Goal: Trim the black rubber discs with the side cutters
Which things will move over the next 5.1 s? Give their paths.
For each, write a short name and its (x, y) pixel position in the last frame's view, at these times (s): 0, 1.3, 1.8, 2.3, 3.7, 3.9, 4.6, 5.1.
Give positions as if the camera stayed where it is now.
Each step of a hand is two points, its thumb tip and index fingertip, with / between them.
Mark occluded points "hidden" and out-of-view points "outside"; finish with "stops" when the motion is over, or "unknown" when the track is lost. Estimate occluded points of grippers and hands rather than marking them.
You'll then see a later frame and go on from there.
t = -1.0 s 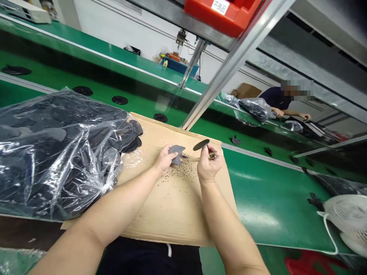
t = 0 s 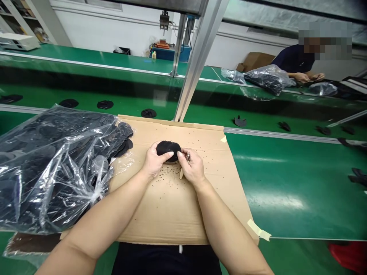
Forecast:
side cutters with cream handles: (185, 163) (180, 159) (178, 154) (176, 155) (175, 159) (173, 161) (171, 163) (187, 158)
flat black rubber disc: (170, 151) (166, 147) (164, 147) (166, 148) (163, 152) (163, 153) (165, 158) (160, 154)
notched black rubber piece with stem: (164, 148) (165, 148) (164, 148) (165, 149) (162, 153) (162, 155) (164, 158) (159, 155)
left hand: (173, 152)/(165, 143) (166, 145)/(166, 145) (167, 145)/(164, 143) (166, 146)/(164, 144) (165, 148)/(167, 144) (166, 149)/(168, 146) (169, 150)/(168, 148) (164, 149)/(168, 146)
right hand: (178, 153)/(178, 151) (170, 161)/(181, 147) (175, 157)/(176, 145) (175, 158)/(175, 150) (173, 162)/(169, 153) (172, 164)/(167, 155) (176, 168)/(172, 165) (182, 156)/(176, 152)

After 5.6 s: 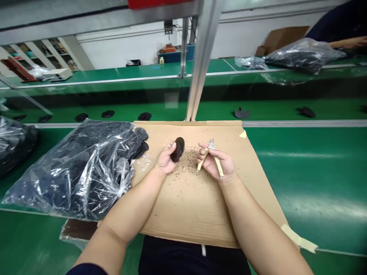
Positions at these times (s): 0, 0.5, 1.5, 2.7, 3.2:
side cutters with cream handles: (210, 152) (178, 131) (166, 108) (147, 132) (185, 127)
flat black rubber disc: (178, 149) (171, 149) (159, 109) (153, 117) (153, 117)
notched black rubber piece with stem: (177, 150) (169, 148) (159, 109) (153, 117) (153, 117)
right hand: (206, 149)/(199, 145) (177, 138)/(177, 134) (170, 114)/(168, 111) (149, 135)/(145, 129) (186, 131)/(186, 130)

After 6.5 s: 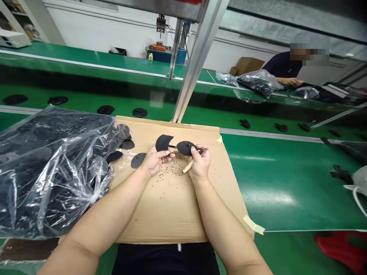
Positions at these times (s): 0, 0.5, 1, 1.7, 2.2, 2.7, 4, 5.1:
side cutters with cream handles: (194, 158) (196, 159) (191, 165) (188, 163) (186, 168) (181, 166) (181, 162) (179, 161)
notched black rubber piece with stem: (164, 143) (158, 142) (162, 147) (164, 150) (163, 151) (163, 150) (164, 157) (160, 151)
flat black rubber disc: (186, 148) (189, 140) (182, 155) (175, 154) (175, 154) (167, 149) (169, 157) (165, 150)
left hand: (170, 152)/(169, 147) (164, 146)/(165, 145) (170, 148)/(170, 147) (175, 154)/(174, 147) (175, 156)/(172, 152) (169, 149)/(169, 145) (172, 151)/(174, 153) (168, 147)/(163, 142)
right hand: (193, 147)/(197, 147) (193, 147)/(194, 143) (185, 150)/(185, 152) (179, 153)/(181, 149) (176, 157)/(184, 166) (171, 161)/(174, 156) (175, 161)/(175, 159) (169, 159)/(180, 149)

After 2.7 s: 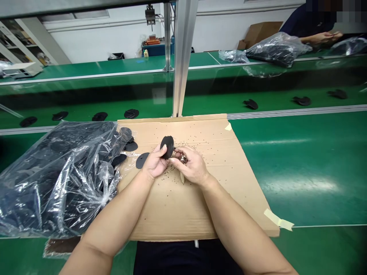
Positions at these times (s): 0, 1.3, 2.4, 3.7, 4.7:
side cutters with cream handles: (183, 163) (182, 158) (181, 158) (174, 151) (185, 148)
notched black rubber piece with stem: (166, 147) (169, 155) (164, 149) (159, 147) (166, 150)
flat black rubber disc: (167, 147) (170, 154) (165, 148) (160, 147) (170, 152)
left hand: (169, 146)/(169, 143) (173, 148)/(175, 149) (167, 144)/(163, 140) (163, 143)/(157, 137) (171, 150)/(163, 139)
right hand: (171, 159)/(174, 153) (175, 158)/(174, 156) (171, 157)/(181, 145) (178, 155)/(172, 148) (176, 152)/(177, 148)

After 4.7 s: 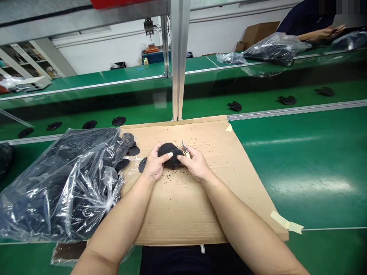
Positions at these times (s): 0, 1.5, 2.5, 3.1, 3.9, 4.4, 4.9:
side cutters with cream handles: (186, 151) (176, 165) (188, 154) (191, 152) (157, 115) (218, 105) (221, 100)
notched black rubber piece with stem: (167, 154) (163, 159) (153, 156) (167, 155) (141, 119) stops
flat black rubber disc: (171, 156) (164, 158) (153, 155) (171, 156) (141, 119) stops
notched black rubber piece with stem: (235, 106) (235, 106) (235, 106) (235, 106) (235, 106) (219, 108) (220, 102)
left hand: (172, 153)/(164, 143) (166, 152)/(168, 148) (158, 149)/(164, 144) (170, 149)/(166, 144) (159, 141)/(162, 144) (167, 145)/(166, 145) (168, 145)/(167, 145)
right hand: (177, 155)/(178, 152) (174, 168)/(169, 164) (183, 152)/(178, 151) (180, 152)/(182, 147) (160, 119)/(157, 116) (215, 109)/(218, 107) (222, 105)/(222, 103)

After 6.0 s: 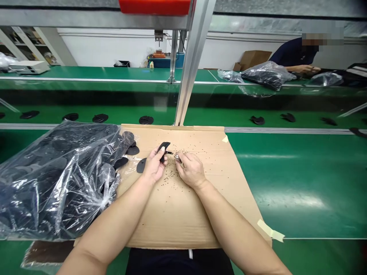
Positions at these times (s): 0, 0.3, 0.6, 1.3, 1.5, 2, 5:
side cutters with cream handles: (178, 157) (177, 157) (178, 158) (182, 157) (184, 157) (175, 163) (136, 151)
right hand: (177, 160)/(174, 155) (177, 159)/(174, 154) (178, 159)/(175, 154) (179, 159)/(176, 157) (181, 159)/(178, 155) (175, 166)/(171, 162) (139, 155)/(136, 154)

